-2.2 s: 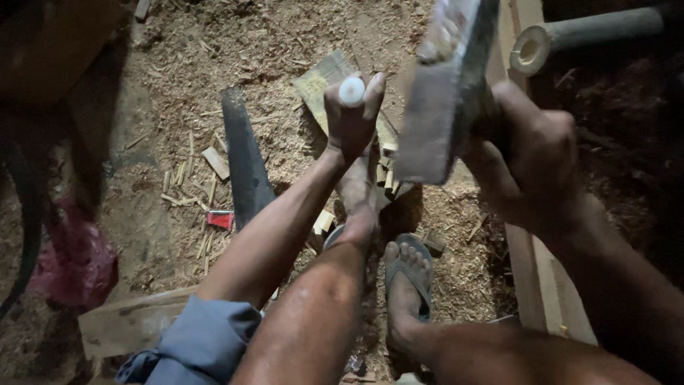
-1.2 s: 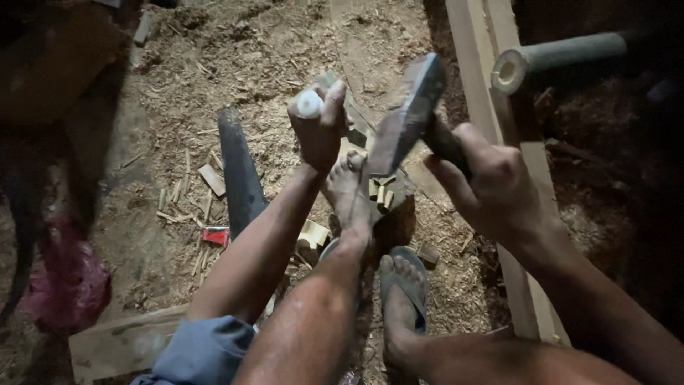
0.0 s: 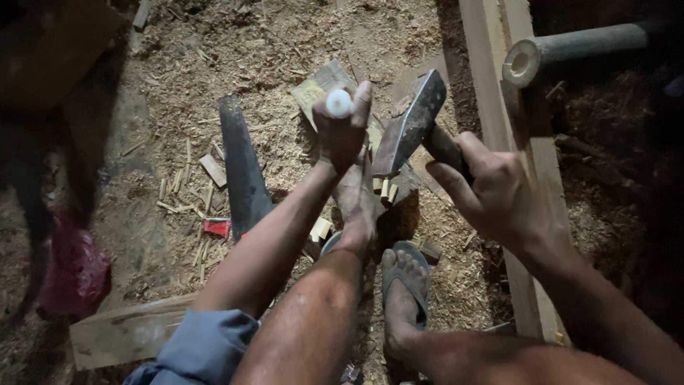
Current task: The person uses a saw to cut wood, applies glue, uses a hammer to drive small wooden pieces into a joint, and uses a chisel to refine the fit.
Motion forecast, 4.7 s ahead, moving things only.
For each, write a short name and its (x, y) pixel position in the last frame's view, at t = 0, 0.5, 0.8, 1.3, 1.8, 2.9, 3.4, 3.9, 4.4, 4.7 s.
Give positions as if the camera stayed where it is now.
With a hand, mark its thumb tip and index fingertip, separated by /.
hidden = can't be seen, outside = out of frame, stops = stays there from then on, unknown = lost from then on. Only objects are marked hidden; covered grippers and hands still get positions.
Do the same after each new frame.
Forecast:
hammer with steel head and wooden handle: (427, 133) (388, 117) (380, 116) (454, 113) (431, 141) (430, 146) (427, 146) (427, 147) (423, 148) (431, 115)
chisel with white handle: (340, 108) (342, 113) (344, 104) (346, 87) (341, 141) (330, 88) (325, 95) (326, 102) (359, 87) (359, 97)
left hand: (366, 86)/(362, 106) (372, 104)/(370, 105) (382, 123)/(377, 133) (366, 74)/(356, 82) (365, 139)/(351, 138) (357, 65)/(354, 87) (349, 73)/(348, 96) (351, 79)/(352, 102) (385, 70)/(382, 87) (387, 86)/(378, 85)
right hand: (433, 165)/(452, 170) (410, 146)/(435, 140) (406, 136)/(428, 130) (453, 149)/(471, 154) (436, 171)/(450, 173) (432, 178)/(447, 179) (430, 179)/(448, 181) (430, 180)/(447, 179) (428, 179)/(444, 179) (439, 154)/(457, 159)

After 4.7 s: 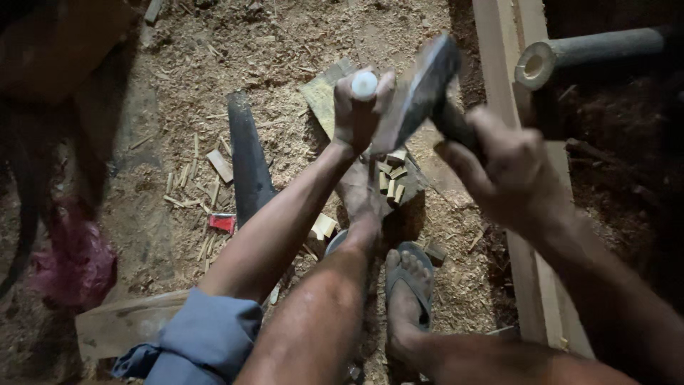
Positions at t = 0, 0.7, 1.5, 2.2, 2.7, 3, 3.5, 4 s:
hammer with steel head and wooden handle: (438, 109) (395, 107) (451, 222) (455, 269) stops
chisel with white handle: (363, 91) (358, 109) (355, 102) (439, 114) (430, 99) (374, 144) (354, 186) (351, 198)
short bamboo block: hidden hidden hidden hidden hidden (428, 187) (396, 189) (392, 199)
left hand: (392, 81)/(383, 79) (385, 103)/(382, 104) (387, 88)/(373, 107) (521, 65)/(482, 105) (488, 50)/(468, 80) (406, 131)/(394, 139) (386, 191)/(387, 184) (385, 200)/(382, 187)
right hand: (445, 149)/(462, 155) (414, 133)/(433, 125) (452, 251)/(459, 247) (408, 193)/(414, 163) (425, 177)/(419, 188) (420, 194)/(424, 187) (409, 193)/(405, 172) (410, 211)/(408, 188)

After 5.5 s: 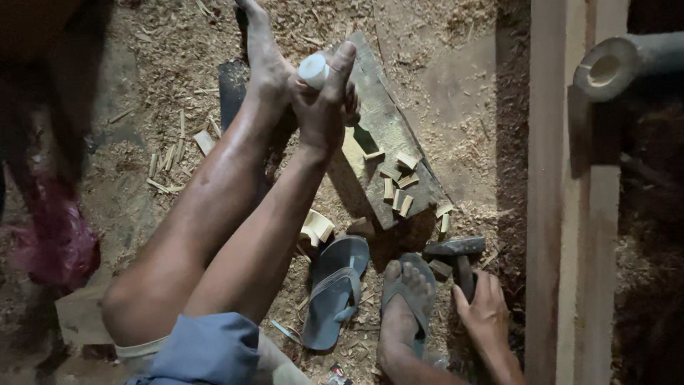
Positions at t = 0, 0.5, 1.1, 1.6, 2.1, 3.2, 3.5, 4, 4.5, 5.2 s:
hammer with steel head and wooden handle: (462, 265) (459, 261) (497, 237) (445, 114) (378, 128) (477, 253) (455, 250) stops
chisel with white handle: (326, 90) (363, 75) (348, 93) (367, 111) (380, 126) (303, 133) (289, 154) (318, 214) (350, 203) (340, 209)
small bamboo piece: hidden hidden hidden hidden hidden hidden hidden hidden (369, 176) (373, 190)
small pale bamboo sliver: hidden hidden hidden hidden hidden hidden hidden hidden (383, 196) (443, 125)
left hand: (346, 53)/(345, 70) (393, 54)/(390, 67) (379, 65)/(376, 87) (395, 95)/(386, 111) (402, 119)/(396, 107) (309, 91)/(307, 103) (311, 127)/(305, 147) (337, 178)/(335, 182) (379, 209)/(379, 194) (366, 191)/(369, 182)
right hand: (456, 289)/(475, 270) (456, 284)/(471, 269) (484, 267)/(496, 253) (459, 170)/(472, 154) (408, 158)/(425, 152) (469, 273)/(486, 265) (446, 238)/(462, 215) (377, 171)/(377, 159) (387, 209)/(392, 199) (376, 234)/(374, 224)

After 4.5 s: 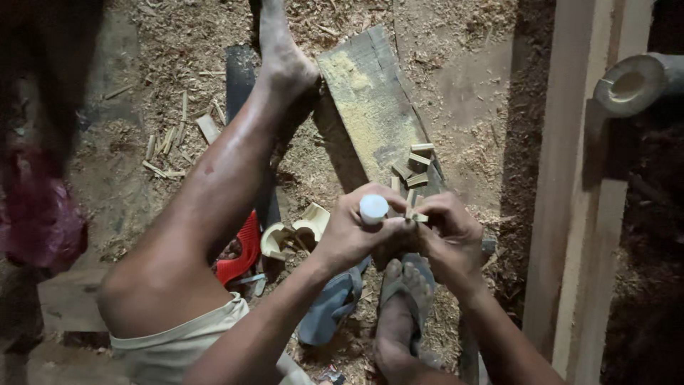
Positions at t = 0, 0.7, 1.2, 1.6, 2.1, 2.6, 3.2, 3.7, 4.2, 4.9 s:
chisel with white handle: (373, 214) (361, 218) (370, 235) (406, 260) (422, 255) (424, 250) (424, 249) (424, 251) (455, 246) (519, 198)
small bamboo piece: (395, 187) (397, 200) (361, 197) (381, 187) (395, 203) (369, 174) (368, 176) (381, 177) (371, 182) (382, 186)
small pale bamboo sliver: (418, 217) (485, 143) stops
left hand: (404, 223)/(405, 207) (390, 202)/(393, 191) (350, 197)/(366, 186) (376, 194)/(372, 182) (392, 218)/(383, 218) (355, 173)/(365, 166) (351, 170)/(361, 181) (368, 180)/(369, 180) (369, 189)/(363, 181) (387, 190)/(388, 182)
right hand: (410, 222)/(416, 212) (394, 245)/(391, 232) (383, 261)/(382, 247) (416, 284)/(407, 266) (423, 278)/(419, 263) (425, 276)/(423, 261) (426, 276)/(422, 262) (425, 276)/(423, 263) (453, 259)/(444, 254) (498, 200)/(499, 188)

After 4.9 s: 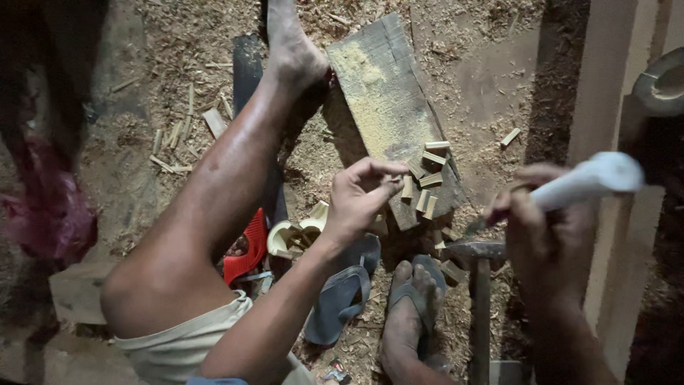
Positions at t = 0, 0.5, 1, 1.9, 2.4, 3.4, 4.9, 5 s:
chisel with white handle: (545, 199) (548, 142) (498, 118) (464, 131) (495, 147) (454, 147) (532, 135) (538, 144)
small bamboo piece: (393, 179) (401, 156) (398, 159) (395, 161) (405, 143) hidden (392, 134) (391, 128)
left hand: (399, 183)/(400, 175) (409, 153)/(409, 145) (406, 160)/(409, 150) (407, 153)/(408, 148) (414, 140)/(413, 132) (405, 132)/(410, 127) (397, 140)/(394, 113) (392, 137)/(393, 118)
right hand: (521, 200)/(523, 187) (599, 115)/(580, 122) (471, 101)/(477, 124) (436, 114)/(446, 114) (453, 117)/(468, 121) (433, 120)/(451, 147) (532, 118)/(545, 128) (549, 123)/(558, 136)

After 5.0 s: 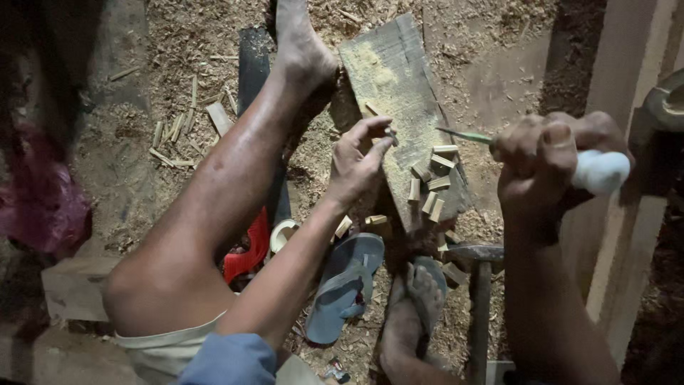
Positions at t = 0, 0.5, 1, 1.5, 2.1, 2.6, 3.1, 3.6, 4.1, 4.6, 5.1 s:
chisel with white handle: (540, 156) (528, 190) (453, 131) (475, 125) (438, 120) (446, 112) (476, 126) (442, 133) (477, 126) (442, 117) (469, 125)
small bamboo piece: (390, 133) (390, 148) (398, 138) (395, 141) (390, 138) (396, 134) (399, 134) (399, 147) (401, 138) stops
left hand: (390, 142)/(392, 122) (384, 152)/(388, 147) (396, 134)/(399, 127) (391, 130)/(394, 127) (392, 124)/(396, 122) (392, 124)/(396, 121) (398, 121)/(404, 119) (395, 133)/(398, 123) (394, 130)/(401, 124) (388, 129)/(394, 123) (390, 128)/(400, 124)
right hand: (551, 136)/(559, 149) (537, 171)/(542, 184) (421, 110)/(431, 131) (445, 99)/(446, 127) (404, 99)/(413, 113) (433, 106)/(439, 131) (415, 113)/(427, 139) (413, 123)/(424, 115) (443, 105)/(453, 126) (405, 106)/(413, 128) (436, 117)/(434, 134)

